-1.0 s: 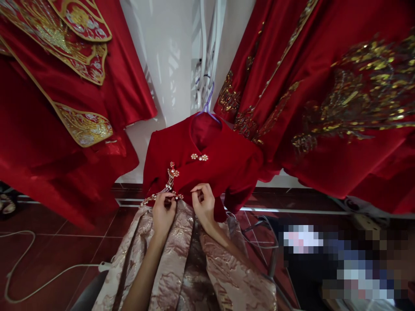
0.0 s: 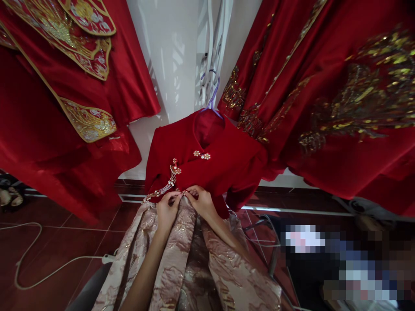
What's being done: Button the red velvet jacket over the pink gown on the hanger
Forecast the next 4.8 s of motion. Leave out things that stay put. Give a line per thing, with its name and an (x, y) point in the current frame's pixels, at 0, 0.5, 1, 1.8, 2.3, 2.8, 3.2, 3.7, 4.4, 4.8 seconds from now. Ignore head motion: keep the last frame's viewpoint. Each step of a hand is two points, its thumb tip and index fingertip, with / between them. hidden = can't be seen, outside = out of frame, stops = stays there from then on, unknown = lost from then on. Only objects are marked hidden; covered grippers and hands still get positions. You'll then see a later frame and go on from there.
red velvet jacket: (204, 160) (204, 160) (205, 160) (205, 160) (206, 161) (208, 165) (210, 165) (209, 164) (209, 140) (210, 138)
left hand: (182, 197)/(181, 194) (181, 194)/(179, 192) (176, 170)/(176, 170) (180, 169)/(178, 166) (183, 165)/(185, 169) (207, 158)/(205, 156) (205, 157)/(207, 156) (200, 155)/(200, 155) (168, 141)/(172, 121) (161, 128)/(163, 126)
right hand: (187, 193)/(187, 192) (186, 193)/(186, 192) (189, 202)/(189, 201) (190, 204)/(190, 202) (198, 210)/(197, 207) (222, 218)/(221, 215) (217, 200)/(217, 201) (224, 137)/(219, 133) (232, 162)/(252, 148) (253, 145)/(262, 138)

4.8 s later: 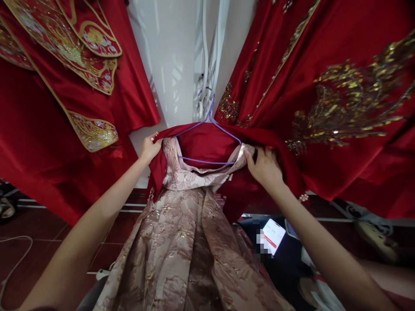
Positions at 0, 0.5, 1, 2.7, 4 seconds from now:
red velvet jacket: (207, 147) (203, 166) (192, 174) stops
pink brocade gown: (191, 246) (192, 249) (192, 244) (186, 254) (190, 242)
left hand: (161, 138)/(164, 136) (156, 173)/(156, 170) (175, 143)/(176, 145) (198, 178)/(199, 176) (146, 149)/(149, 154)
right hand: (247, 154)/(256, 147) (250, 154)/(248, 161) (245, 150)/(241, 148) (267, 171)/(263, 169) (239, 140)/(239, 143)

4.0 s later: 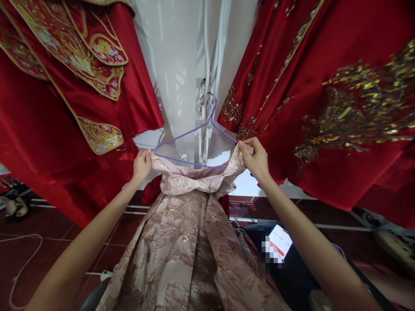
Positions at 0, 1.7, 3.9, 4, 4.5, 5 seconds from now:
red velvet jacket: (153, 190) (152, 189) (203, 155) (205, 156) (204, 160) (206, 163)
pink brocade gown: (191, 246) (195, 248) (187, 259) stops
left hand: (149, 152)/(152, 157) (164, 180)/(157, 178) (181, 143)/(175, 146) (183, 143)/(176, 147) (184, 149)/(179, 151) (184, 149)/(179, 151)
right hand: (241, 143)/(242, 147) (240, 144)/(241, 148) (243, 144)/(246, 137) (258, 150)/(257, 143) (247, 155)/(252, 145) (209, 160)/(211, 156)

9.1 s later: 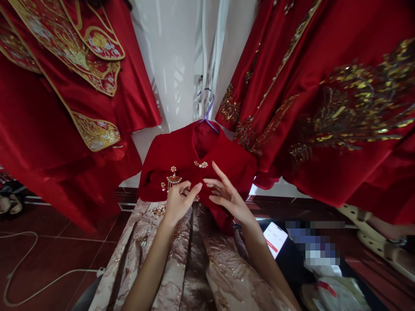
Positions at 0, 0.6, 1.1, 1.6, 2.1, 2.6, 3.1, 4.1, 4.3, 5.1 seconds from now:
left hand: (201, 186)/(195, 197) (176, 183)/(173, 180) (191, 199)/(189, 197) (174, 179)/(171, 172) (178, 176)/(177, 169) (177, 174)/(177, 172) (189, 202)/(184, 189) (166, 190)/(151, 180) (163, 188)/(144, 175) (169, 192)/(167, 175)
right hand: (211, 198)/(215, 165) (209, 197)/(212, 184) (193, 200)/(190, 193) (182, 176)/(181, 173) (181, 172)/(181, 168) (182, 172)/(181, 167) (195, 193)/(190, 189) (191, 200)/(189, 189) (190, 200)/(190, 189) (188, 202)/(188, 194)

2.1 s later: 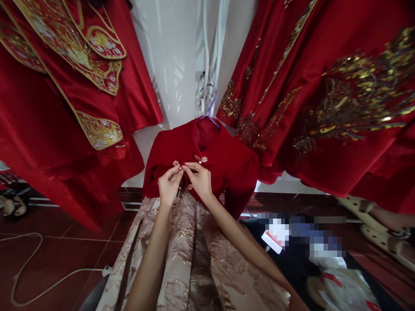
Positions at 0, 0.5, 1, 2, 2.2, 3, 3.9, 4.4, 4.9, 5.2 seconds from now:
left hand: (182, 173)/(180, 166) (181, 171)/(181, 168) (193, 199)/(187, 185) (170, 187)/(155, 177) (167, 185)/(148, 173) (173, 189)/(170, 173) (177, 200)/(174, 187) (189, 201)/(189, 201) (189, 200)/(191, 198) (189, 198)/(188, 196)
right hand: (185, 168)/(184, 165) (186, 168)/(184, 164) (200, 189)/(194, 185) (195, 196)/(193, 185) (194, 196)/(193, 185) (192, 198)/(192, 190) (200, 196)/(204, 194) (202, 199)/(202, 197) (197, 194)/(198, 193) (195, 195)/(195, 194)

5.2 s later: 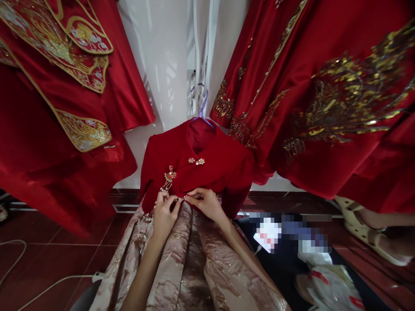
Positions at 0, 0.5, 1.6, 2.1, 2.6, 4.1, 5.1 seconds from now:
left hand: (180, 202)/(179, 200) (179, 204)/(178, 202) (180, 204)/(178, 201) (179, 205)/(177, 202) (164, 202)/(161, 196) (175, 207)/(179, 202) (179, 204)/(179, 202)
right hand: (186, 198)/(186, 197) (182, 199)/(182, 198) (183, 199)/(183, 198) (182, 200)/(181, 199) (190, 207)/(191, 199) (185, 202)/(186, 198) (183, 201)/(182, 199)

